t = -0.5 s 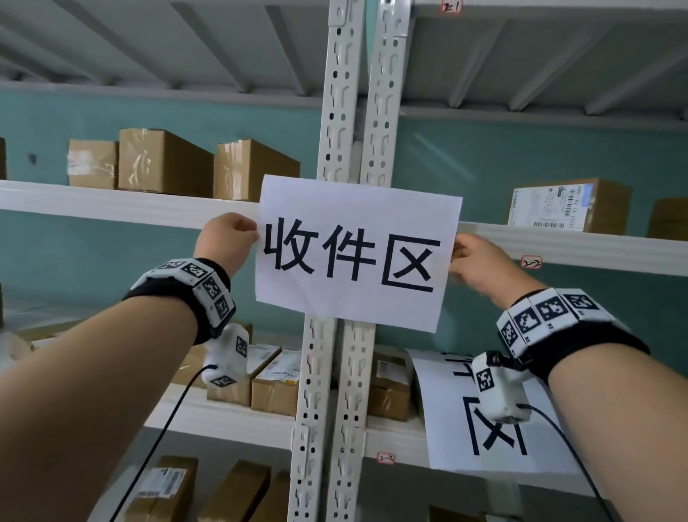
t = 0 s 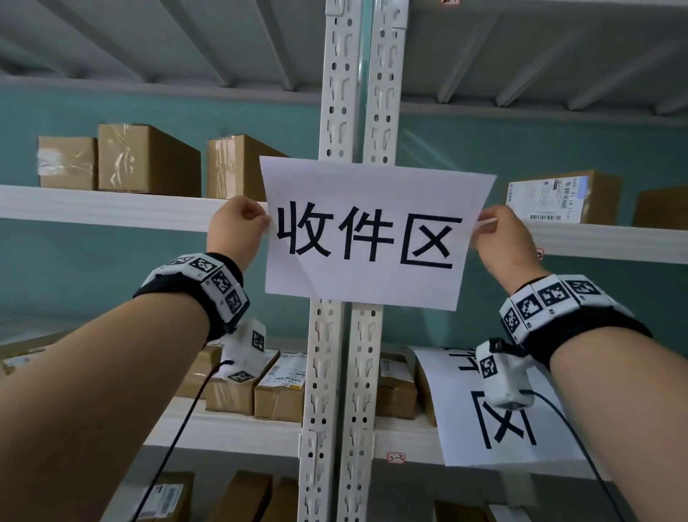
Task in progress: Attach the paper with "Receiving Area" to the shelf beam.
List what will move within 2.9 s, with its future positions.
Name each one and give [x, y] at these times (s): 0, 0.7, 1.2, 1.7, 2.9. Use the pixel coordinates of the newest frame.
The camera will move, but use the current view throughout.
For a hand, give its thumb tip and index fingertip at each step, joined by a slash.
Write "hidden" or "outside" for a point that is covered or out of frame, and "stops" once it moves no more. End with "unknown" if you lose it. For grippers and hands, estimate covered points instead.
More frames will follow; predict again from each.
white paper sign printed 收件区: [369, 234] [351, 223] stops
left hand: [264, 213]/[264, 212] [238, 199]/[238, 192] [241, 201]/[238, 200] [241, 202]/[240, 203] [242, 206]/[236, 207]
right hand: [488, 226]/[479, 218] [487, 223]/[471, 207] [489, 226]/[479, 206] [490, 227]/[484, 205] [487, 227]/[499, 203]

